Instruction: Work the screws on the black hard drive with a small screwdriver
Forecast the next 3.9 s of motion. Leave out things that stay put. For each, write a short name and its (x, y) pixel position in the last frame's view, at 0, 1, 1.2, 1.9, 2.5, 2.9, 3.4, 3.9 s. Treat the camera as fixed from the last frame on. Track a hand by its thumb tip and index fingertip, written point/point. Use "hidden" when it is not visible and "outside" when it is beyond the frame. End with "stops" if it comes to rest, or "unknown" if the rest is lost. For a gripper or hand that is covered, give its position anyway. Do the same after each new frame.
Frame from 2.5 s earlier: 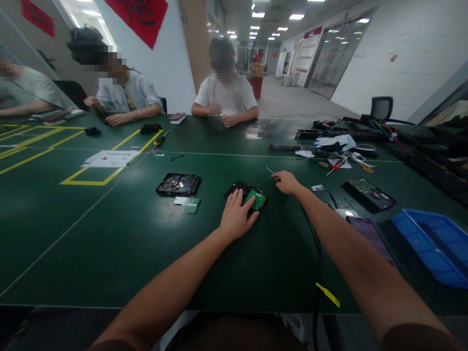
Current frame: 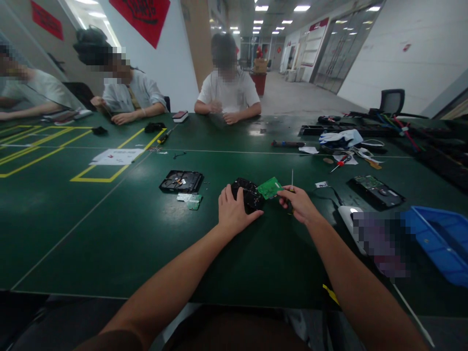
green circuit board: (269, 188) (270, 186) (269, 187) (259, 199) (262, 203) (257, 200) (262, 193) (265, 192)
small screwdriver: (292, 189) (296, 187) (294, 187) (282, 193) (283, 193) (282, 196) (286, 191) (288, 188)
left hand: (260, 210)/(242, 187) (253, 207)/(240, 187) (251, 204)/(242, 187) (251, 199)/(253, 192) (254, 203)/(257, 204) (250, 199)/(254, 199) (256, 206)/(248, 186) (251, 209)/(248, 189)
right hand: (277, 192)/(280, 190) (280, 186)/(283, 188) (278, 191)/(279, 185) (269, 201)/(267, 195) (269, 200)/(266, 197) (268, 201)/(263, 198) (269, 195)/(273, 192) (272, 192)/(273, 180)

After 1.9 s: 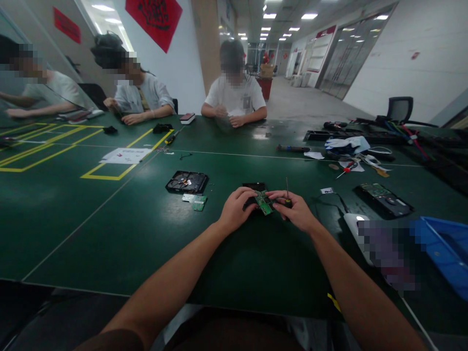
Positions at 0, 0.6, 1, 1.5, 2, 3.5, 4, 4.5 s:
green circuit board: (264, 203) (267, 207) (263, 204) (267, 197) stops
small screwdriver: (287, 198) (288, 198) (287, 201) (291, 195) (293, 192) stops
left hand: (256, 202)/(258, 195) (259, 206)/(261, 208) (255, 202)/(259, 202) (260, 210)/(253, 189) (255, 212)/(253, 192) unknown
right hand: (274, 205)/(272, 199) (274, 204)/(271, 201) (273, 205)/(267, 202) (274, 199)/(278, 196) (277, 196)/(279, 184) stops

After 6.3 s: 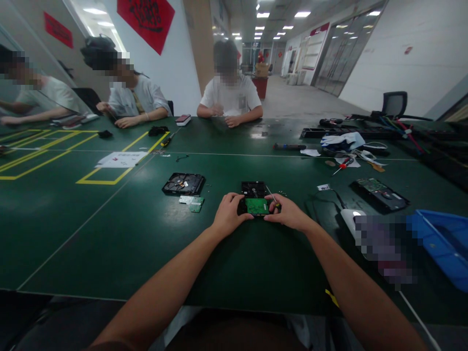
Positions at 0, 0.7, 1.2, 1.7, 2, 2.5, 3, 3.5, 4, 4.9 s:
left hand: (251, 214)/(246, 195) (248, 210)/(244, 198) (248, 210)/(246, 200) (249, 212)/(247, 199) (247, 211)/(249, 205) (247, 212)/(249, 205) (246, 210)/(247, 203) (248, 212)/(250, 206) (247, 210)/(243, 198) (249, 215)/(252, 205)

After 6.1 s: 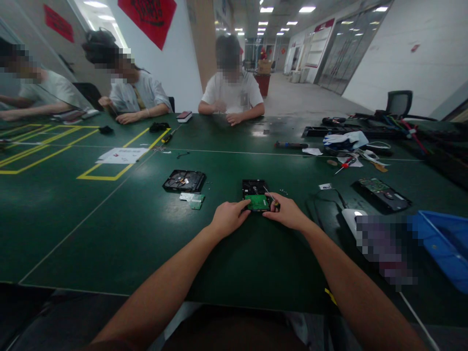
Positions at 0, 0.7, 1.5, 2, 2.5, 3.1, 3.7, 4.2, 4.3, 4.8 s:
green circuit board: (257, 203) (258, 198) (256, 201) (256, 201) (255, 201) (256, 202) (262, 198) (271, 188) (271, 189) (283, 182)
small screwdriver: (273, 198) (276, 196) (272, 197) (273, 196) (273, 196) (273, 196) (278, 193) (290, 189) (289, 189) (303, 186)
left hand: (248, 211)/(249, 201) (246, 203)/(247, 190) (248, 208)/(249, 200) (246, 206)/(246, 196) (247, 209)/(247, 199) (245, 208)/(242, 202) (244, 209)/(240, 208) (244, 209)/(241, 204) (245, 209)/(242, 197) (247, 209)/(248, 199)
right hand: (265, 213)/(264, 195) (265, 211)/(268, 192) (263, 211)/(265, 195) (263, 210)/(264, 197) (263, 211)/(264, 196) (263, 213)/(265, 197) (267, 208)/(271, 193) (275, 197)/(282, 185) (274, 197)/(282, 184) (285, 189)/(294, 177)

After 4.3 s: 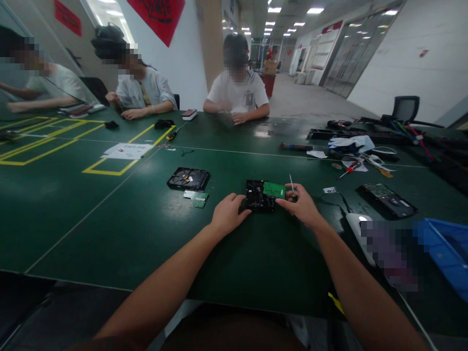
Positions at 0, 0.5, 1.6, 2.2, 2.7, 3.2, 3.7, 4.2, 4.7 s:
green circuit board: (275, 190) (287, 184) (267, 190) (273, 189) (265, 205) stops
small screwdriver: (293, 191) (307, 188) (286, 197) (298, 192) (288, 196) (286, 196) stops
left hand: (249, 209)/(246, 197) (250, 210)/(252, 200) (258, 217)/(253, 204) (253, 209)/(245, 198) (257, 216)/(256, 198) (253, 212)/(255, 202) (256, 221)/(262, 205) stops
right hand: (278, 198)/(286, 186) (290, 191)/(298, 179) (277, 199)/(273, 188) (282, 191)/(282, 189) (273, 199)/(272, 195) stops

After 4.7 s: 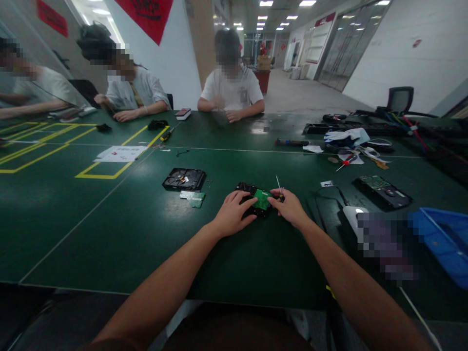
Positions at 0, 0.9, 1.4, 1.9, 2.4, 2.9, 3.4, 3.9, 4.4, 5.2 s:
black hard drive: (253, 199) (253, 199) (254, 191) stops
small screwdriver: (281, 192) (276, 195) (280, 193) (280, 192) (268, 196) (268, 197) (272, 198) (267, 195) (272, 195) (271, 194)
left hand: (254, 216)/(258, 200) (258, 221)/(258, 197) (245, 207)/(245, 191) (250, 209)/(252, 199) (245, 205)/(241, 194) (249, 209)/(253, 196) (251, 209)/(254, 196) (254, 210)/(255, 197) (253, 209)/(253, 194) (251, 207)/(251, 193)

